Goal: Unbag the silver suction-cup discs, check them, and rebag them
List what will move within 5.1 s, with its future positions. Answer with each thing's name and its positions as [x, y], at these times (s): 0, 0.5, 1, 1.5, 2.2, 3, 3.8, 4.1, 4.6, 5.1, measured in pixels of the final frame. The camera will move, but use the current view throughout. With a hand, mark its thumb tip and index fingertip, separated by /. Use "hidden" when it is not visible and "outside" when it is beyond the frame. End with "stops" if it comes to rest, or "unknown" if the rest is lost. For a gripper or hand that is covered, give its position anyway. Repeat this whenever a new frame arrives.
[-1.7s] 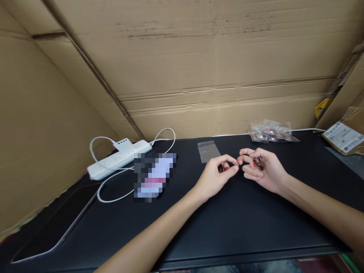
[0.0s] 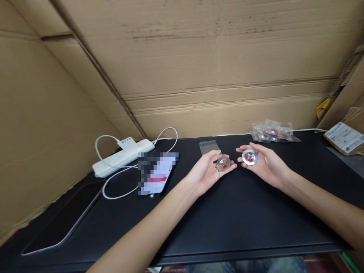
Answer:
silver suction-cup disc with red center: [223, 164] [233, 169] [233, 168] [233, 168] [232, 169] [240, 163] [235, 162] [236, 163] [227, 164] [232, 174]
silver suction-cup disc with red center: [250, 157] [242, 160] [238, 162] [235, 164] [233, 165] [241, 160] [238, 159] [239, 161] [228, 162] [233, 174]
left hand: [220, 151]/[226, 154] [234, 158]/[240, 159] [230, 154]/[234, 158] [225, 150]/[239, 154] [226, 151]/[241, 156] [236, 162]/[242, 150] [236, 156]/[240, 146] [242, 164]/[237, 154] [239, 168]/[236, 156] [242, 177]/[239, 164]
right hand: [249, 143]/[244, 148] [243, 156]/[230, 152] [232, 178]/[220, 162] [237, 172]/[231, 155] [233, 174]/[230, 163] [236, 168]/[236, 157] [235, 172]/[235, 155] [235, 177]/[231, 160] [240, 170]/[231, 162] [237, 185]/[225, 174]

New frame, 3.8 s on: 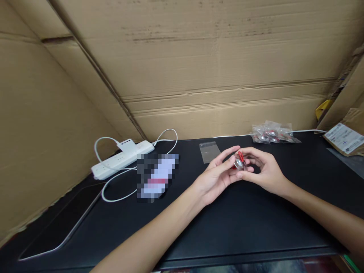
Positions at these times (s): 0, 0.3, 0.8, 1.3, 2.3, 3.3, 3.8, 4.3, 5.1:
silver suction-cup disc with red center: [237, 164] [237, 164] [228, 165] [233, 175] [242, 161] [238, 168] [238, 167] [238, 163] [237, 170]
silver suction-cup disc with red center: [239, 161] [240, 163] [229, 164] [235, 175] [242, 158] [238, 166] [239, 165] [238, 161] [237, 169]
left hand: [237, 157]/[241, 147] [243, 166]/[238, 155] [240, 170]/[237, 157] [243, 178]/[240, 165] [240, 162]/[238, 161] [239, 165]/[237, 165] [240, 162]/[236, 161] [240, 162]/[236, 159] [239, 165]/[239, 165]
right hand: [237, 174]/[237, 157] [236, 178]/[232, 162] [241, 171]/[232, 164] [238, 187]/[226, 175] [240, 171]/[240, 168] [240, 167]/[236, 166] [241, 164]/[235, 162] [242, 160]/[236, 160] [238, 172]/[235, 171]

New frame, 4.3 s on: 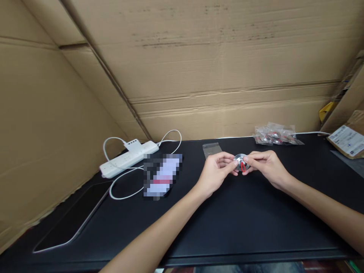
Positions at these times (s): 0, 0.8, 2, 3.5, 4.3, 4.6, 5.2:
silver suction-cup disc with red center: [241, 164] [240, 171] hidden hidden hidden hidden hidden
silver suction-cup disc with red center: [241, 162] [240, 170] [242, 161] [240, 163] [240, 170] [241, 167] [247, 161]
small clear plastic bag: [212, 149] [212, 149] [225, 158] [226, 181] [229, 184] [230, 182] [232, 179]
left hand: [243, 163]/[239, 160] [242, 166]/[241, 166] [230, 167]/[222, 151] [235, 173]/[238, 164] [238, 174]/[240, 166] [239, 172]/[241, 164] [240, 170]/[242, 160]
right hand: [244, 161]/[239, 160] [240, 173]/[237, 172] [243, 162]/[241, 163] [241, 166]/[238, 165] [241, 173]/[237, 173] [242, 170]/[239, 170] [245, 164]/[246, 163]

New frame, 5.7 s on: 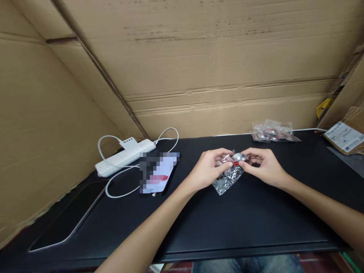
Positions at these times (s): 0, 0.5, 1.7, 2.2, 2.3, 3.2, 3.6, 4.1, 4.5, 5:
silver suction-cup disc with red center: [238, 159] [237, 160] [235, 160] [236, 162] [235, 164] [234, 168] [236, 173] stops
small clear plastic bag: [228, 177] [228, 176] [232, 176] [232, 177] [232, 177] [234, 159] [236, 167] stops
left hand: [235, 165]/[237, 156] [235, 165]/[237, 156] [241, 167]/[241, 162] [241, 166]/[241, 166] [241, 166]/[241, 166] [234, 155]/[233, 151] [232, 154]/[235, 155] [228, 153]/[231, 154] [229, 154]/[232, 156] [231, 157]/[230, 151]
right hand: [239, 165]/[237, 160] [239, 163]/[236, 160] [236, 164]/[239, 160] [240, 159]/[238, 160] [239, 161]/[237, 162] [238, 159]/[242, 161] [242, 154]/[241, 154] [244, 155]/[238, 152] [244, 158]/[238, 157] [239, 158]/[240, 159]

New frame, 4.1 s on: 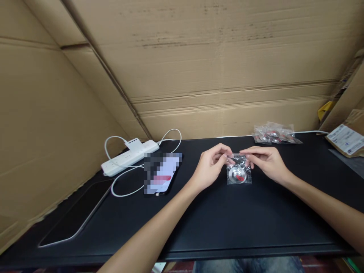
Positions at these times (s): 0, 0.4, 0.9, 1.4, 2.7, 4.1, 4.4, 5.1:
silver suction-cup disc with red center: [238, 175] [236, 175] [236, 174] [237, 176] [248, 156] hidden hidden hidden
small clear plastic bag: [239, 169] [238, 169] [237, 169] [238, 171] [248, 154] hidden hidden hidden
pile of bagged silver discs: [276, 134] [276, 134] [276, 134] [276, 134] [276, 134] [267, 132] [256, 133] [229, 136]
left hand: [230, 154]/[233, 155] [231, 155]/[234, 157] [233, 158]/[232, 152] [236, 161]/[238, 166] [238, 165]/[236, 158] [273, 148]/[265, 130] [254, 142]/[253, 131] [226, 147]/[222, 132]
right hand: [246, 156]/[240, 154] [245, 159]/[239, 158] [241, 159]/[242, 160] [239, 163]/[239, 162] [255, 146]/[252, 146] [267, 136]/[270, 128] [253, 138]/[255, 130] [227, 141]/[234, 127]

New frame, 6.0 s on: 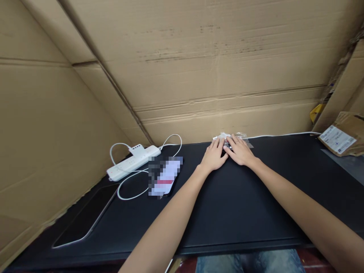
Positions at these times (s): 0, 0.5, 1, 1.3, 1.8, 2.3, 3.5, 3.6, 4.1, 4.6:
small clear plastic bag: hidden hidden hidden hidden [214, 148] [234, 162] [230, 154] [231, 151] [228, 151] [220, 153]
silver suction-cup disc with red center: hidden hidden hidden hidden [212, 149] [230, 158] [229, 153] [229, 150] [233, 153] [241, 152]
left hand: [228, 153]/[225, 139] [228, 153]/[224, 138] [231, 159]/[227, 140] [225, 151]/[215, 141] [219, 151]/[216, 145] [240, 159]/[240, 160] [233, 157]/[233, 149] [231, 153]/[228, 146] [226, 143]/[228, 144] [208, 145]/[210, 146]
right hand: [224, 147]/[227, 137] [225, 147]/[227, 136] [247, 149]/[245, 137] [245, 149]/[240, 140] [243, 150]/[240, 146] [238, 148]/[240, 157] [239, 149]/[242, 148] [239, 148]/[243, 149] [234, 153]/[233, 154] [238, 153]/[240, 155]

